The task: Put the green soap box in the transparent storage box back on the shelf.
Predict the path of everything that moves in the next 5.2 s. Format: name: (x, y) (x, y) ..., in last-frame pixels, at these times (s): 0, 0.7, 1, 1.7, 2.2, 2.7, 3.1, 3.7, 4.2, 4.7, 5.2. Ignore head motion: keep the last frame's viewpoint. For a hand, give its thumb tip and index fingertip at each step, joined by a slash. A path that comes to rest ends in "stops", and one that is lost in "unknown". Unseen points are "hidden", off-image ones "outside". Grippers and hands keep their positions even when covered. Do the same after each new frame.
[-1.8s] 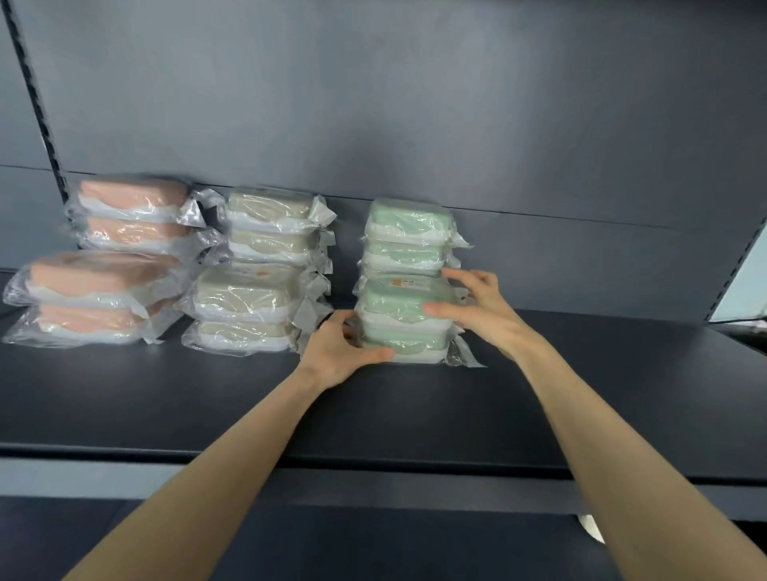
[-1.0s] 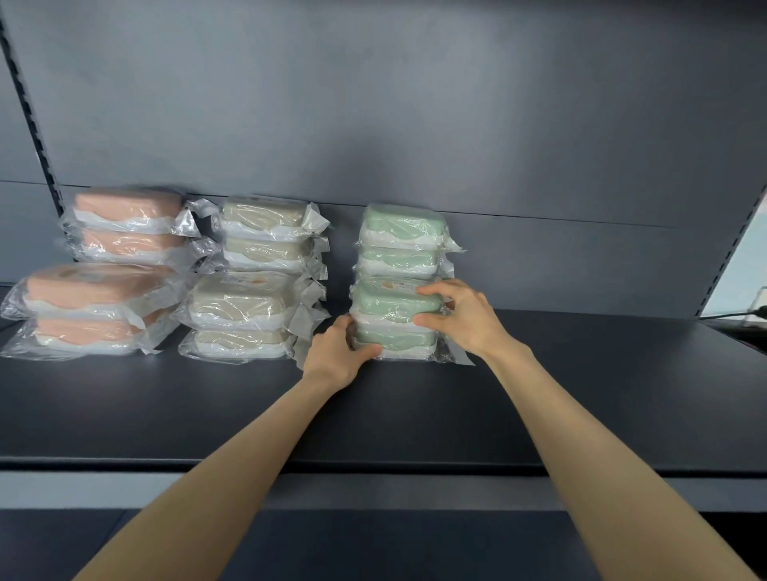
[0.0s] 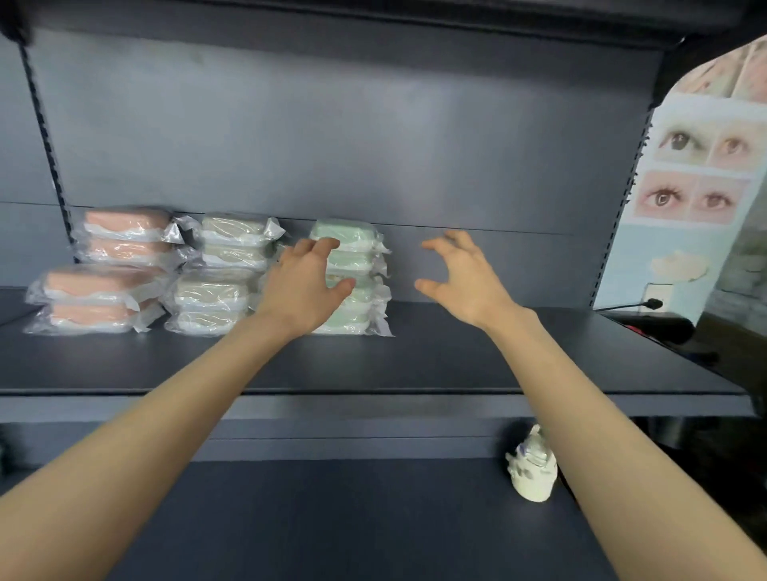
green soap box in plastic wrap: hidden outside outside outside outside outside outside outside outside outside (246, 562)
left hand: (353, 278)/(334, 242) outside/(674, 480) outside outside outside outside outside outside outside outside outside/(143, 545)
right hand: (418, 278)/(422, 240) outside outside outside outside outside outside outside outside outside (450, 562)/(478, 475)

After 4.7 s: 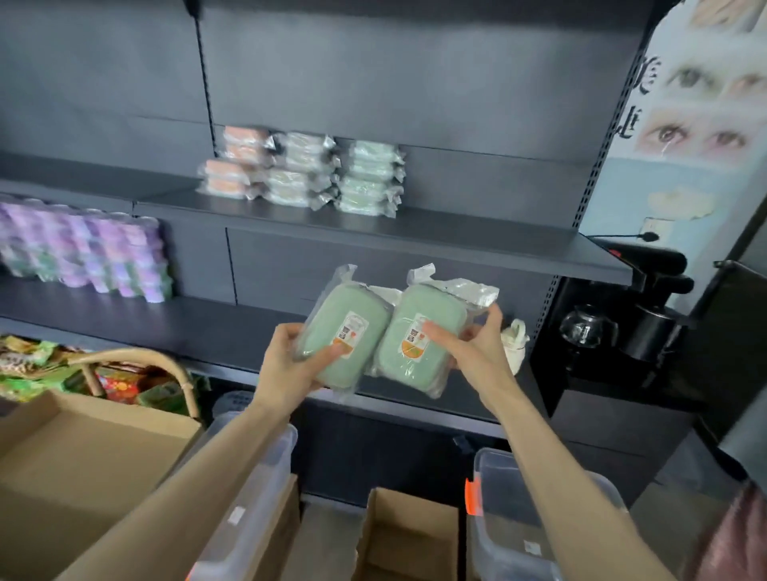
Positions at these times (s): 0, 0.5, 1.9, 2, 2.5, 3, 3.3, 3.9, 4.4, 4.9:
green soap box in plastic wrap: (344, 334) (277, 217) (352, 160) (352, 159) (362, 167) (357, 166) stops
green soap box in plastic wrap: (421, 337) (338, 231) (378, 144) (377, 141) (364, 142) (361, 145) stops
left hand: (344, 345)/(316, 334) (274, 217)/(252, 216) (354, 177)/(347, 153) (352, 176)/(344, 154) (356, 167)/(349, 165) (355, 171)/(347, 165) (352, 171)/(344, 165) (354, 173)/(344, 168) (352, 173)/(344, 169) (347, 174)/(341, 159)
right hand: (421, 326)/(468, 293) (343, 221)/(364, 205) (382, 146)/(400, 136) (381, 146)/(398, 133) (369, 143)/(392, 128) (370, 152)/(374, 140) stops

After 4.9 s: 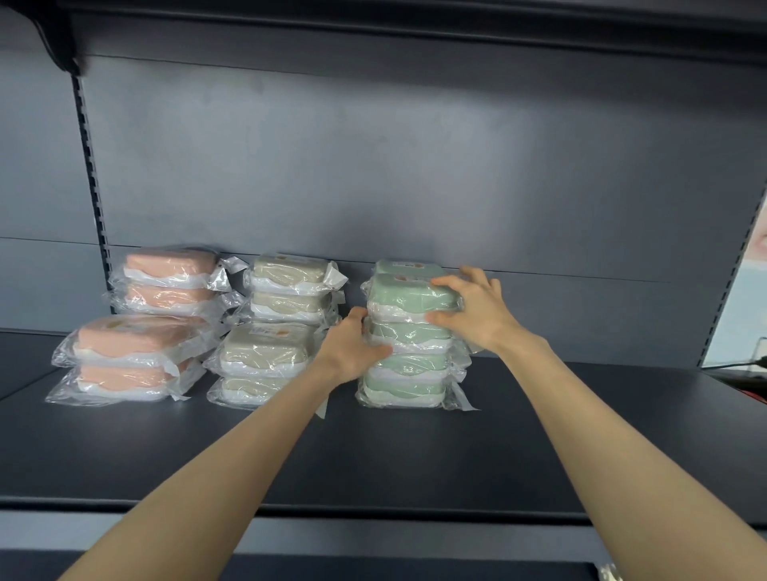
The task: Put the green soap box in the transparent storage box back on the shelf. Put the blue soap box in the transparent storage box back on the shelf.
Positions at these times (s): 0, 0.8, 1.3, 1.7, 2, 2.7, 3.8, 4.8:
left hand: (389, 346)/(368, 313) (644, 364)/(596, 233) unknown
right hand: (425, 311)/(430, 275) outside/(760, 245) unknown

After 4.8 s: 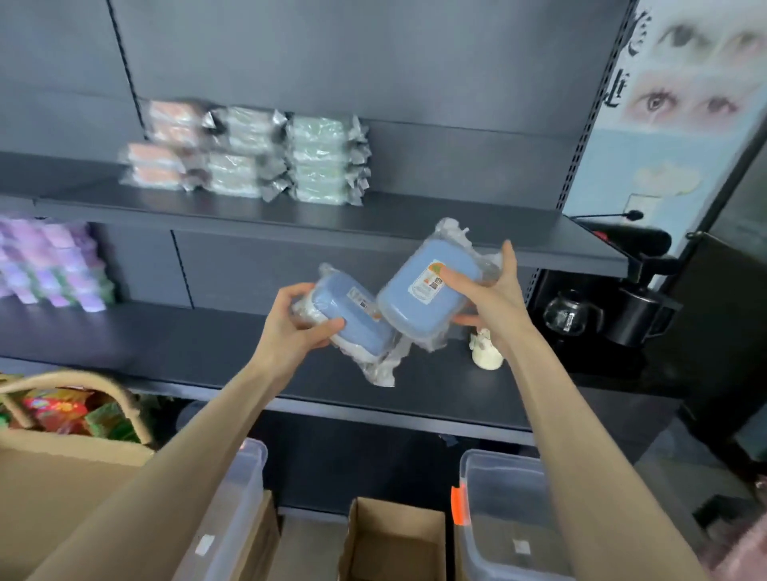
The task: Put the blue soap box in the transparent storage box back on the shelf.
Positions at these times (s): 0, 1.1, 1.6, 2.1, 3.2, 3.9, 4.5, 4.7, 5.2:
blue soap box in plastic wrap: (354, 314) (411, 199) (412, 195) stops
blue soap box in plastic wrap: (430, 287) (424, 170) (409, 168) stops
left hand: (341, 324)/(319, 291) (403, 201)/(387, 195) (407, 195)/(389, 192) (405, 191)/(389, 188) (395, 191)/(386, 191) (413, 142)/(405, 111) (480, 301)/(478, 258) (512, 396)/(507, 354) outside/(587, 541)
right hand: (437, 271)/(500, 239) (426, 166)/(450, 173) (424, 176)/(427, 160) (423, 177)/(424, 160) (421, 177)/(424, 164) (452, 144)/(460, 121) (530, 302)/(540, 268) (576, 407)/(584, 369) outside/(668, 574)

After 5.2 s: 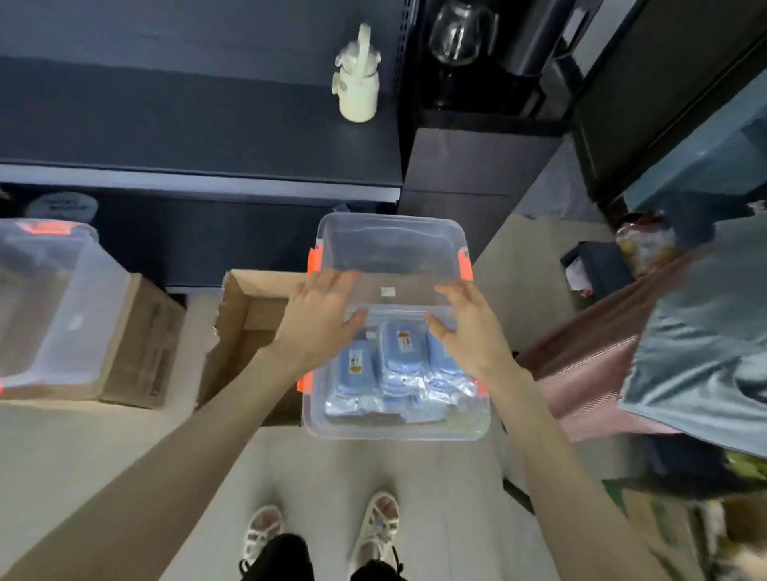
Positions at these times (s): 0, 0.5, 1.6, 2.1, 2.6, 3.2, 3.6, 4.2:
blue soap box in plastic wrap: (403, 347) (403, 347) (394, 349) (249, 365) outside outside outside outside
blue soap box in plastic wrap: (443, 353) (443, 353) (445, 334) (310, 319) outside outside outside outside
left hand: (362, 305)/(355, 270) (404, 347)/(385, 342) (401, 356)/(372, 358) (222, 356)/(242, 349) outside outside outside outside
right hand: (430, 318)/(437, 291) (442, 350)/(453, 334) (445, 332)/(449, 330) (301, 341)/(325, 297) outside outside outside outside

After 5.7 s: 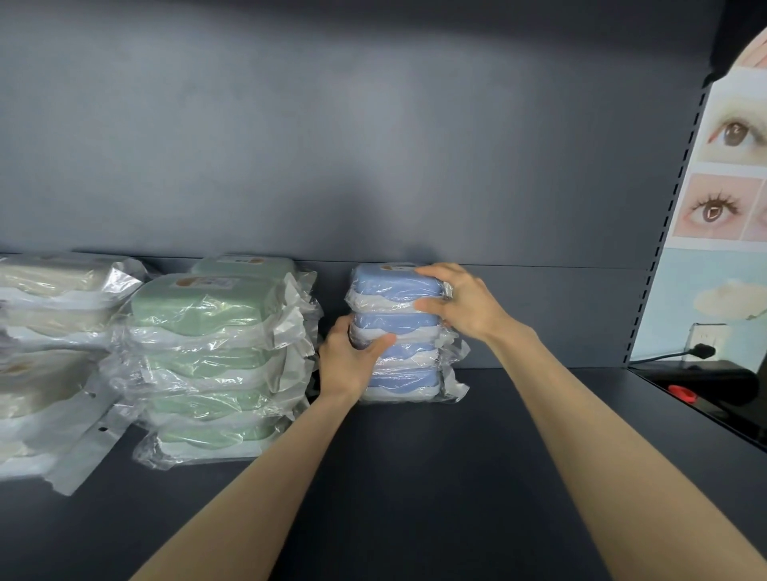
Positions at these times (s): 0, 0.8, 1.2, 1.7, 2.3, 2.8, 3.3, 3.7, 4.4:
left hand: (391, 334)/(364, 317) (389, 335)/(351, 314) (386, 333)/(358, 319) (402, 337)/(353, 279) unknown
right hand: (414, 302)/(413, 267) (414, 299)/(414, 266) (415, 298)/(419, 261) (440, 292)/(447, 239) outside unknown

